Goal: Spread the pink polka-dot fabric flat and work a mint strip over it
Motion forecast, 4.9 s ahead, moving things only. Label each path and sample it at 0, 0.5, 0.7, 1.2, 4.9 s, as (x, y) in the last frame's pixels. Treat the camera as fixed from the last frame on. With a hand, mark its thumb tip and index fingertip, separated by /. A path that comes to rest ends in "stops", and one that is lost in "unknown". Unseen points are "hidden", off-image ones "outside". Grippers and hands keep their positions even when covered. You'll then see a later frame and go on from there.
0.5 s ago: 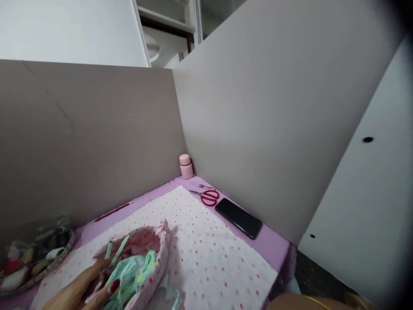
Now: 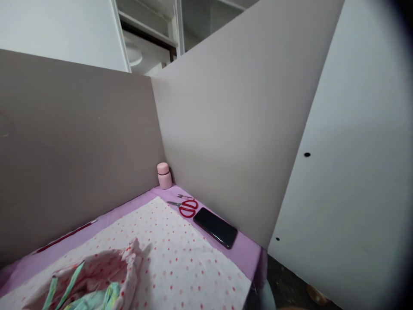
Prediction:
pink polka-dot drawstring bag: (90, 281) (90, 281) outside outside (58, 177)
yellow fabric piece: hidden (211, 225) (213, 224) (202, 244) hidden
small bundle of mint fabric strips: (96, 299) (96, 299) outside (102, 305) hidden

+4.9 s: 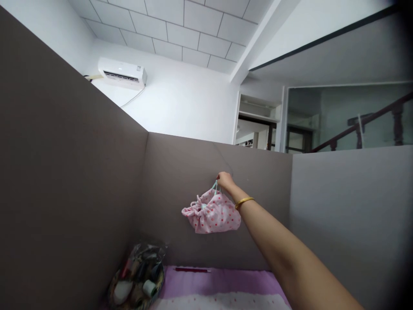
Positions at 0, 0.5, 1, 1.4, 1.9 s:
right hand: (213, 179)/(215, 177) (215, 178)/(216, 178) (213, 170)/(212, 171) (215, 167)/(214, 168) (208, 184)/(214, 173)

